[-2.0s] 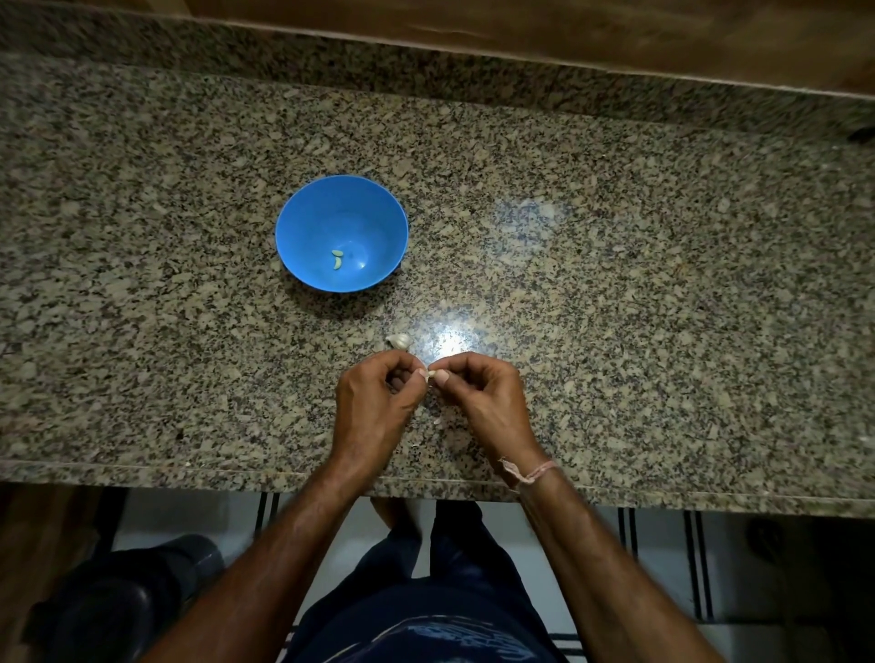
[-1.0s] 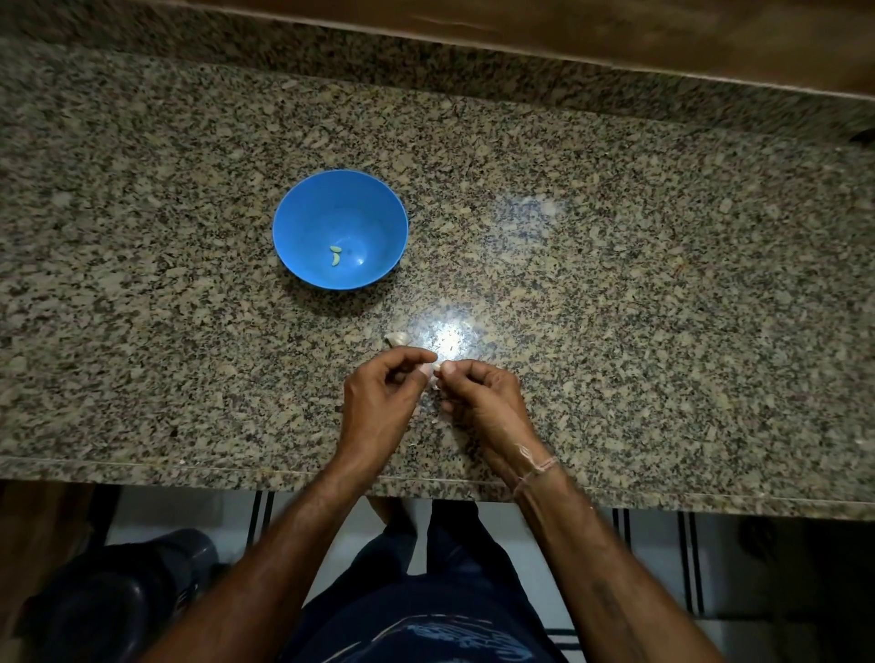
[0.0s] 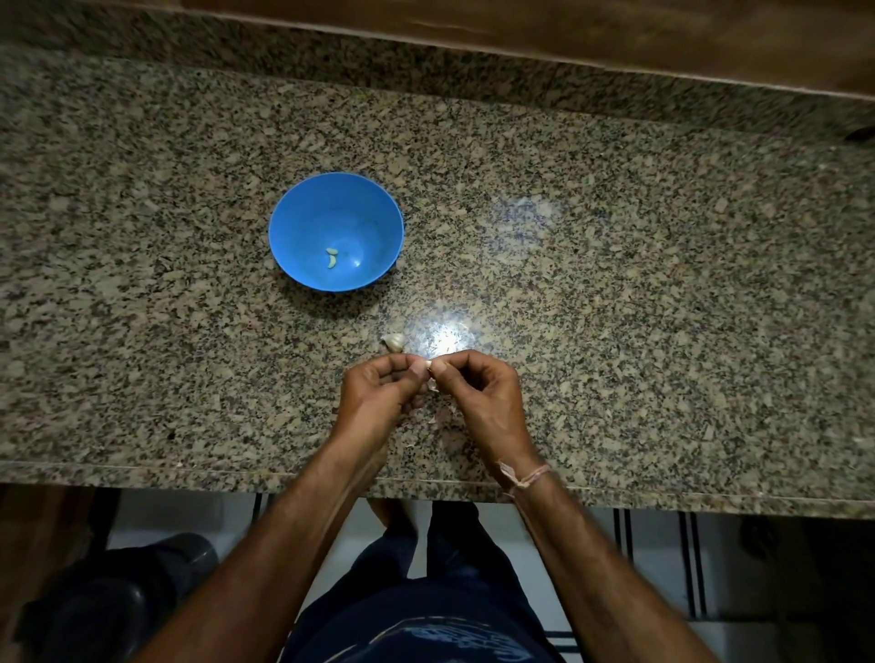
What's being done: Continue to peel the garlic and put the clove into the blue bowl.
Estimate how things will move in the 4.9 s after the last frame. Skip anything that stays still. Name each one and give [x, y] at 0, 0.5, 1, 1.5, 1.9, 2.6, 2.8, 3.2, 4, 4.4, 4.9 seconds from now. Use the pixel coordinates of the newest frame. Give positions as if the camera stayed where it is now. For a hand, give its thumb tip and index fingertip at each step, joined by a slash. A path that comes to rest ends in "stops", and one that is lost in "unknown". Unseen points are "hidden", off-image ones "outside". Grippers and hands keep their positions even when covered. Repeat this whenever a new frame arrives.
right hand: [436, 366]/[436, 367] [434, 370]/[435, 370] [436, 368]/[431, 377] [432, 367]/[442, 390] [427, 379]/[437, 391] [430, 372]/[426, 379] [430, 378]/[422, 384] [420, 381]/[421, 388] [448, 376]/[441, 369] [434, 373]/[436, 363] [444, 375]/[439, 357]

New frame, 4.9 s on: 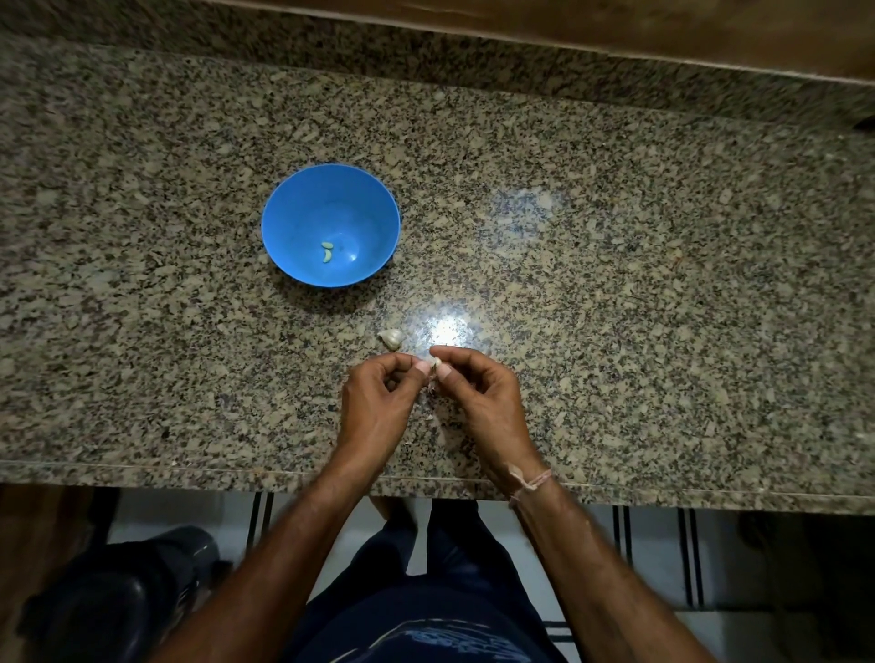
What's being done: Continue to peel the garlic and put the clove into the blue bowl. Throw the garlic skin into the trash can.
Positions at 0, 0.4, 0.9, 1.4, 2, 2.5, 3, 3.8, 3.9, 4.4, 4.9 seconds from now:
small garlic clove: [433, 364] [423, 366] [388, 364] [345, 384] hidden hidden hidden hidden hidden hidden hidden
papery garlic skin scraps: [443, 418] [444, 382] [435, 392] hidden hidden hidden hidden [401, 416] [373, 429] outside outside
left hand: [424, 361]/[427, 364] [417, 364]/[423, 356] [385, 369]/[383, 362] [441, 412]/[432, 369] [395, 369]/[397, 367] [374, 376]/[372, 377] [377, 362]/[377, 363] [363, 405]/[362, 413] [339, 425]/[339, 432] outside outside
right hand: [442, 372]/[437, 354] [448, 377]/[449, 366] [440, 375]/[437, 354] [469, 399]/[471, 367] [465, 406]/[469, 366] [405, 400]/[411, 374] [437, 314]/[435, 293] [411, 423]/[411, 423] [383, 434]/[380, 430] outside outside

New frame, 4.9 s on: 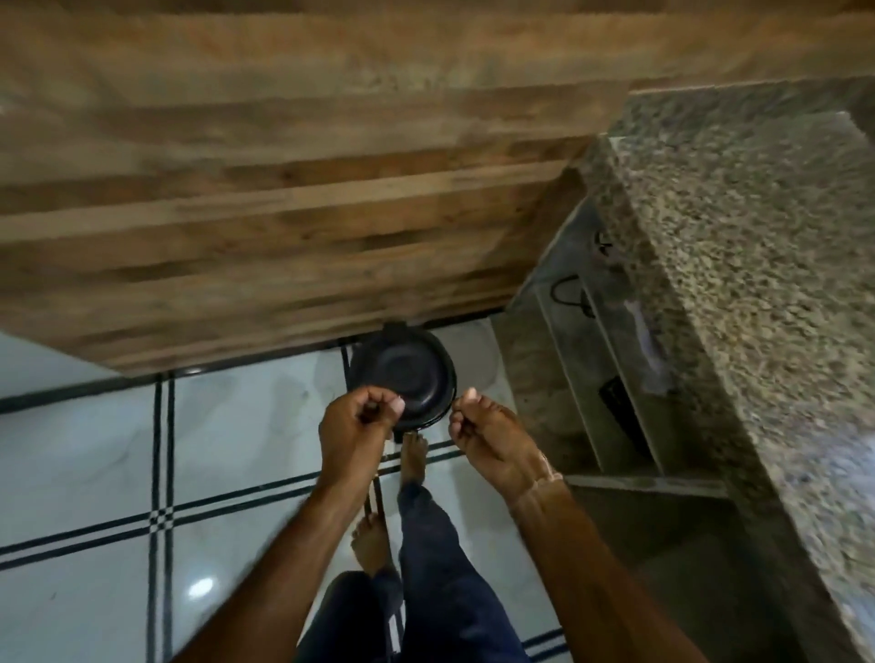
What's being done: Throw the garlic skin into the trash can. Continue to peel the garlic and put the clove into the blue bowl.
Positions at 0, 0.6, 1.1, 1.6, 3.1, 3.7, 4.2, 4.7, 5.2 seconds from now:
papery garlic skin scraps: [459, 406] [407, 384] [401, 376] hidden hidden hidden hidden hidden hidden
left hand: [398, 404]/[401, 405] [389, 388]/[388, 390] [397, 369]/[400, 362] [432, 354]/[433, 351] outside outside outside outside outside
right hand: [459, 396]/[455, 400] [406, 385]/[404, 382] [399, 383]/[398, 393] [440, 342]/[427, 350] outside outside outside outside outside

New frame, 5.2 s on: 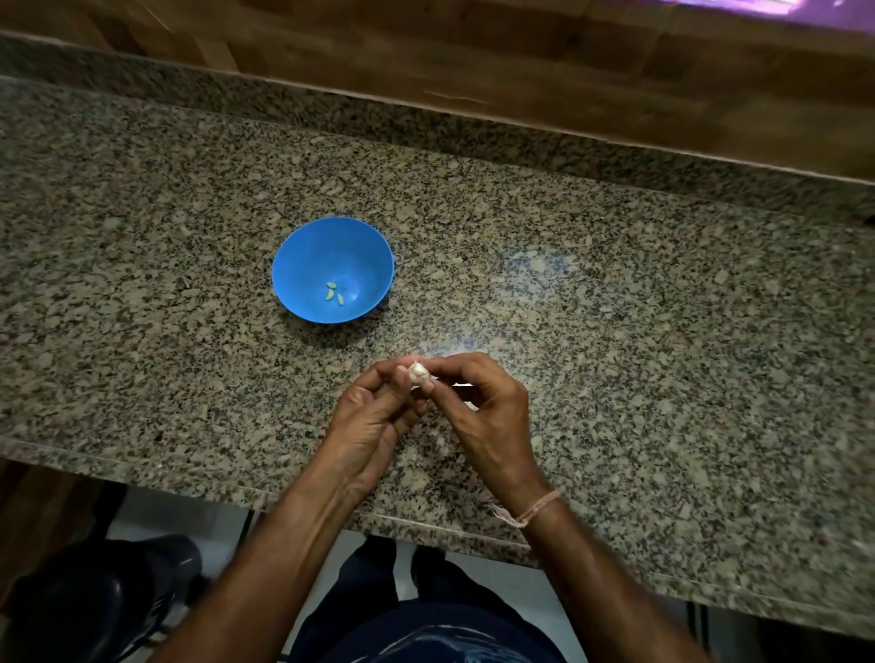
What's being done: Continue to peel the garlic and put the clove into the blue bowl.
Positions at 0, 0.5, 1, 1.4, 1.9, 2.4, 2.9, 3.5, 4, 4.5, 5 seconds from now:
garlic bulb: [418, 373] [421, 377] [422, 371] [426, 370] [425, 377] [418, 379] [392, 369] stops
small garlic clove: hidden hidden hidden hidden hidden hidden [435, 398] [427, 418] [417, 417] [420, 421] [417, 411]
left hand: [408, 372]/[417, 364] [411, 381]/[420, 358] [418, 376]/[425, 352] [423, 379]/[429, 360] [421, 381]/[428, 366] [412, 382]/[419, 366] [398, 374]/[395, 356] [401, 426]/[400, 415] [414, 415]/[414, 418] [414, 420]/[418, 427] [414, 412]/[413, 424]
right hand: [425, 379]/[427, 363] [424, 383]/[432, 368] [425, 379]/[436, 370] [430, 373]/[439, 370] [425, 378]/[436, 376] [421, 384]/[429, 380] [434, 400]/[442, 398] [439, 416]/[429, 422] [421, 420]/[424, 414] [428, 418]/[427, 425] [423, 404]/[421, 427]

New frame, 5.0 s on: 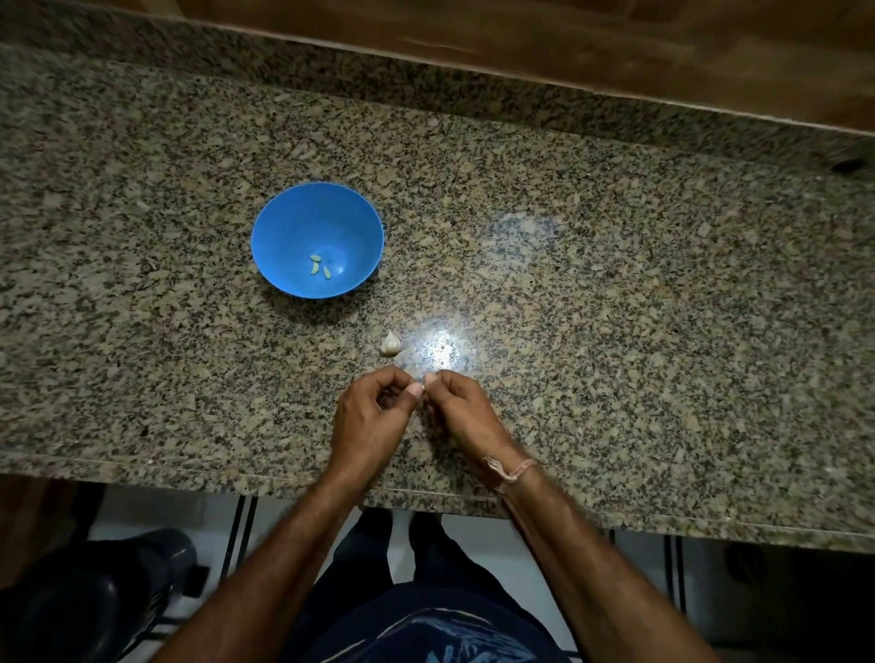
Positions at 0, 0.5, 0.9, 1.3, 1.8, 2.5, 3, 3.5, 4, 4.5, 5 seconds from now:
small garlic clove: [421, 383] [421, 392] [416, 381] [410, 380] [416, 382] [418, 387] [409, 386] [401, 384] [414, 386] stops
left hand: [418, 384]/[418, 395] [410, 384]/[409, 396] [407, 379]/[410, 394] [404, 378]/[408, 394] [409, 378]/[412, 390] [408, 380]/[411, 393] [399, 380]/[409, 393] [399, 380]/[408, 385] [410, 382]/[414, 389] stops

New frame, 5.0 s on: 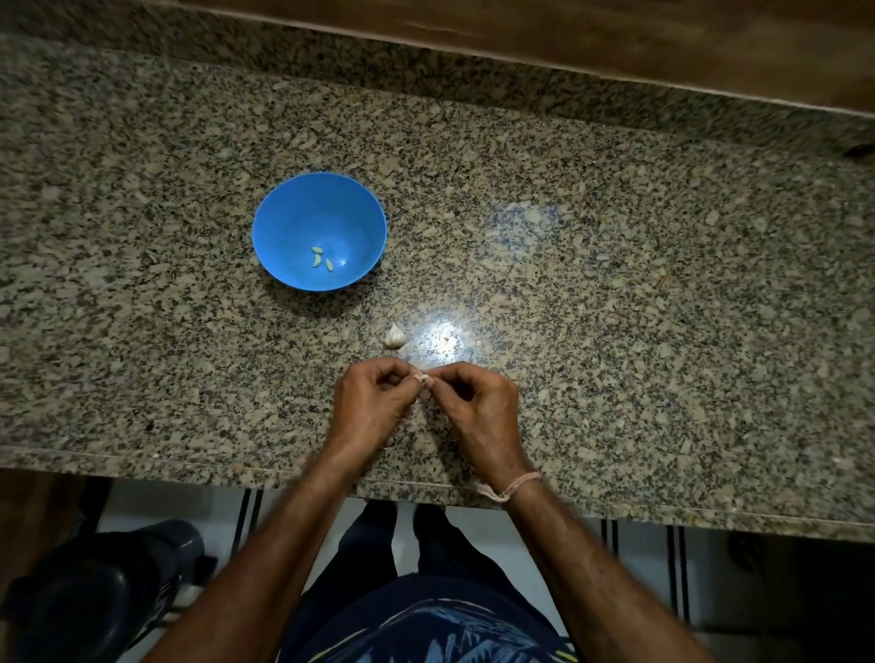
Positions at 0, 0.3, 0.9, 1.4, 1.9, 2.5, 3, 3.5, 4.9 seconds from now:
left hand: [421, 376]/[422, 380] [416, 384]/[420, 385] [413, 384]/[413, 389] [412, 384]/[417, 393] [409, 377]/[408, 377] [421, 375]/[418, 378] [416, 376]/[416, 358] [423, 368]/[418, 372] [416, 412]/[411, 364]
right hand: [429, 381]/[430, 376] [431, 380]/[432, 377] [424, 385]/[426, 383] [430, 379]/[429, 381] [437, 374]/[439, 393] [426, 379]/[426, 373] [437, 372]/[437, 372] [434, 373]/[436, 378] [439, 391]/[442, 350]

